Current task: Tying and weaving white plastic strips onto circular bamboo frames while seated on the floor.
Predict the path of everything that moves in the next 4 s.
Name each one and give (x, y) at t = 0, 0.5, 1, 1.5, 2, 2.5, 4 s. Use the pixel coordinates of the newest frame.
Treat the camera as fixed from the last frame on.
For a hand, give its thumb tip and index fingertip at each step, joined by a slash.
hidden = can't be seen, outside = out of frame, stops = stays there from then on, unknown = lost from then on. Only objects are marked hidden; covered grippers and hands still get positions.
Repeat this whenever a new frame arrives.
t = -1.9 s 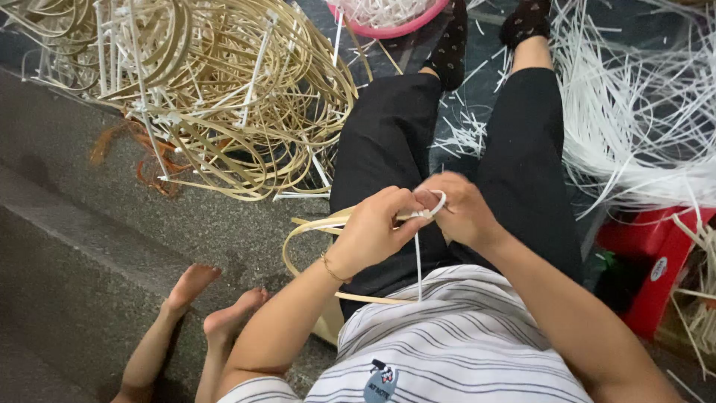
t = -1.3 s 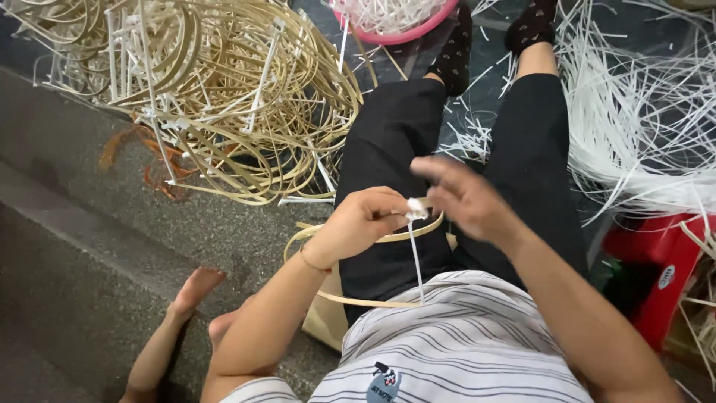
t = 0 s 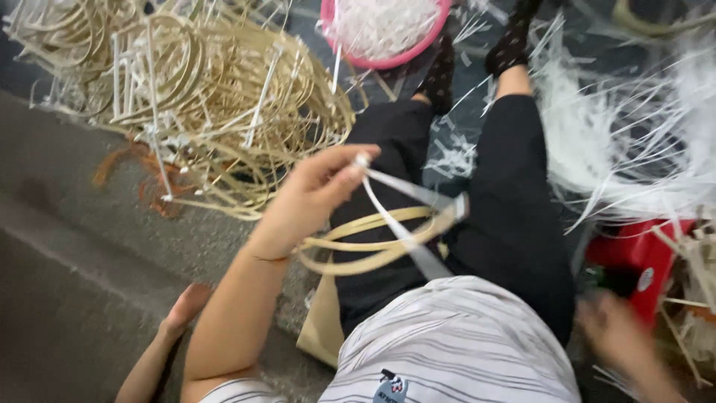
bamboo loop frame with white binding: (386, 229) (447, 105) (428, 92) (426, 117) (184, 133) hidden hidden
green-handled scissors: hidden hidden (604, 310) (490, 254) (610, 258) hidden hidden
long curved bamboo strip: hidden hidden hidden hidden hidden (370, 224) (366, 284)
left hand: (363, 172)/(377, 155) (363, 101)/(364, 91) (395, 147)/(391, 141) (411, 184)/(410, 173) (93, 95)/(113, 94) (376, 226)/(369, 212) (378, 177)/(380, 153)

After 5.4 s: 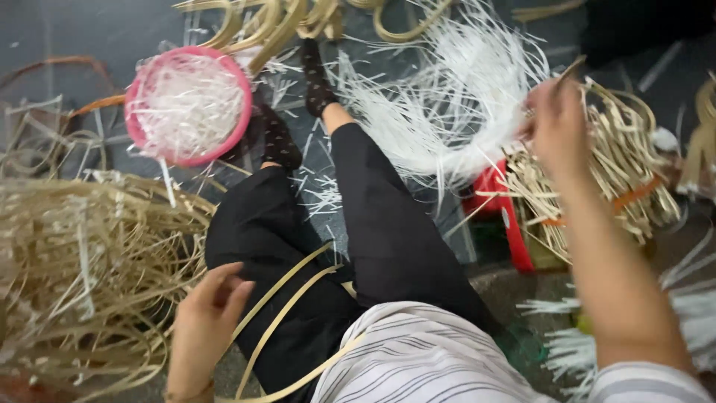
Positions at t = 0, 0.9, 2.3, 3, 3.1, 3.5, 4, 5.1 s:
short flat bamboo stick: (563, 78) (334, 208) hidden hidden hidden hidden hidden hidden
short flat bamboo stick: hidden hidden hidden hidden hidden hidden (430, 247) (331, 253)
left hand: (247, 285)/(236, 264) (302, 300)/(276, 282) (285, 288)/(276, 274) (260, 293)/(255, 286) (257, 292)/(253, 285) (218, 310)/(215, 307) (240, 287)/(235, 288) (276, 289)/(266, 279)
right hand: (540, 88)/(521, 108) (334, 201)/(323, 223) (423, 248)/(420, 235) (443, 257)/(446, 253) (443, 258)/(446, 251) (435, 233)/(438, 230) (429, 256)/(429, 258) (358, 271)/(337, 261)

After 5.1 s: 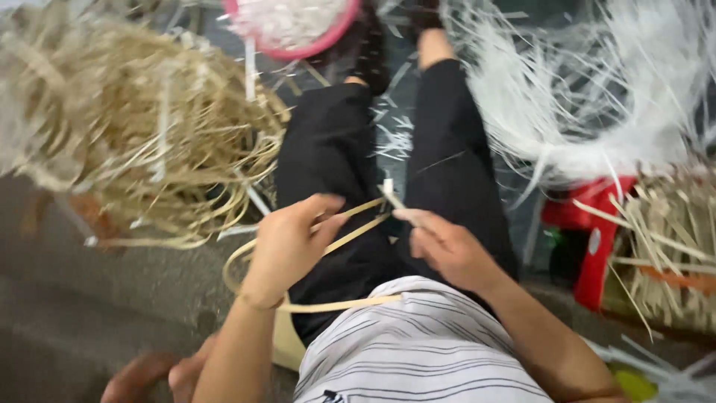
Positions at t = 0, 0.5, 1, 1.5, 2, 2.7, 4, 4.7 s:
short flat bamboo stick: (399, 205) (340, 231) (339, 241) hidden hidden hidden hidden hidden
left hand: (341, 218)/(334, 204) (323, 238)/(308, 207) (319, 244)/(318, 234) (313, 232)/(303, 208) (305, 213)/(302, 189) (261, 192)/(257, 178) (300, 245)/(288, 215) (272, 203)/(263, 181)
right hand: (420, 233)/(401, 215) (365, 252)/(345, 241) (365, 252)/(350, 253) (455, 173)/(447, 152) (477, 194)/(476, 172) outside (352, 266)/(351, 257) (616, 153)/(614, 143)

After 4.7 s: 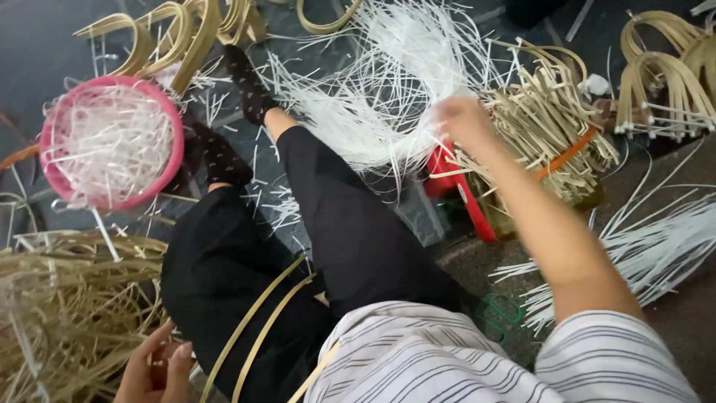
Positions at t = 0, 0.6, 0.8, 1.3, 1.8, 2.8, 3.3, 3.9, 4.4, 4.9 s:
long curved bamboo strip: (313, 375) (313, 375) (313, 375) (313, 375) (313, 375) (262, 399) (254, 402) outside outside outside
short flat bamboo stick: hidden hidden hidden (514, 108) (231, 338) (228, 277) (228, 273) (289, 292) (276, 346) (281, 349)
left hand: (180, 343)/(159, 328) (174, 349)/(155, 337) (175, 346)/(157, 332) (175, 350)/(156, 334) (215, 361)/(182, 347) (262, 380)/(239, 362) (242, 350)/(217, 370) outside outside (189, 360)/(184, 352)
right hand: (435, 124)/(430, 117) (528, 119)/(531, 111) (548, 92)/(550, 94) (510, 102)/(504, 90) (269, 337)/(250, 326) (227, 235)/(225, 250) (235, 231)/(235, 244) (279, 275)/(283, 280) (266, 344)/(278, 349) (272, 347)/(282, 349)

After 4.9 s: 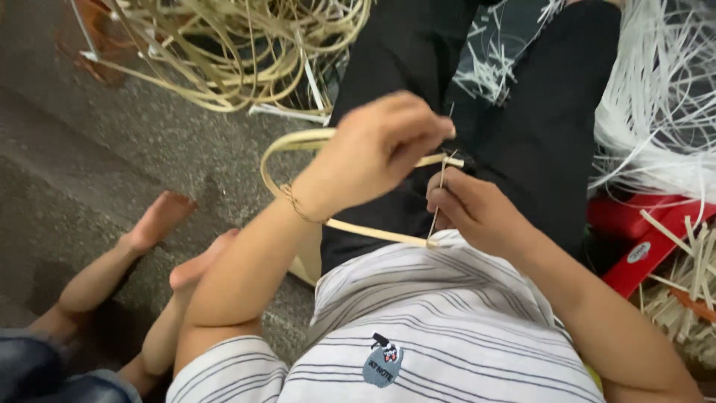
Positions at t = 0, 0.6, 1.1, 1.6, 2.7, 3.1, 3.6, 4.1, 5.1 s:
long curved bamboo strip: (268, 179) (267, 178) (243, 163) (243, 167) (278, 154) (288, 150) (290, 165) (286, 176) (282, 183)
short flat bamboo stick: (439, 201) (437, 206) (447, 196) (448, 173) (465, 182) (471, 185) (458, 209) (445, 214) (426, 210)
white plastic strip: hidden hidden hidden hidden (637, 81) (608, 100) (548, 145) (471, 103) (558, 205)
left hand: (432, 133)/(439, 122) (437, 165)/(451, 156) (452, 149)/(452, 140) (433, 127)/(435, 120) (357, 154)/(361, 153) (464, 143)/(475, 125) (455, 152)/(456, 143) (447, 154)/(452, 145) (443, 168)/(450, 157)
right hand: (436, 192)/(434, 201) (432, 193)/(433, 205) (436, 179)/(430, 176) (612, 150)/(608, 150) (631, 88)/(632, 92) (532, 113)/(527, 107) outside unknown

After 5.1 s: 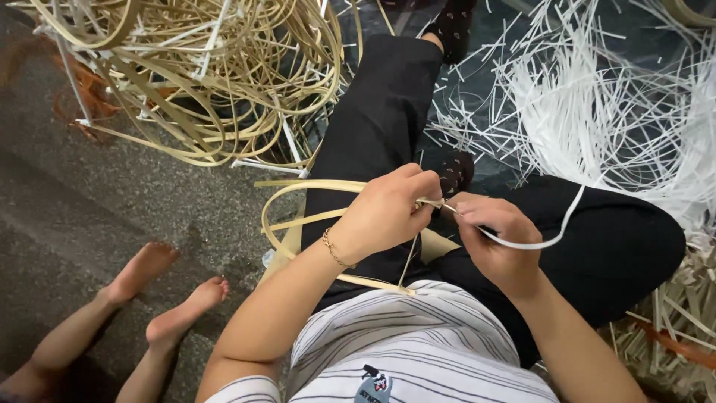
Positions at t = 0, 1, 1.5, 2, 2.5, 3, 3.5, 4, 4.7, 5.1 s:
long curved bamboo strip: (266, 218) (263, 219) (261, 219) (260, 219) (267, 213) (281, 209) (284, 213) (292, 264) (271, 231) (261, 232)
short flat bamboo stick: (412, 249) (410, 248) (409, 248) (408, 251) (414, 252) (431, 250) (436, 257) (418, 245) (429, 257) (424, 248)
white plastic strip: (537, 244) (522, 265) (519, 259) (450, 161) (441, 174) (494, 194) (470, 150) (439, 169) (439, 219) (440, 208)
left hand: (427, 208)/(433, 197) (432, 207)/(433, 198) (434, 208)/(434, 200) (425, 210)/(432, 204) (431, 210)/(436, 204) (447, 210)/(442, 203) (450, 229)/(438, 220) (415, 198)/(423, 195) (428, 232)/(432, 218) (425, 211)/(426, 205)
right hand: (459, 214)/(472, 214) (454, 221)/(459, 225) (447, 218)/(447, 222) (441, 189)/(444, 193) (450, 204)/(447, 220) (458, 220)/(460, 209) (443, 177)/(450, 181) (432, 196)/(429, 201) (435, 201)/(436, 206) (433, 232)/(444, 233)

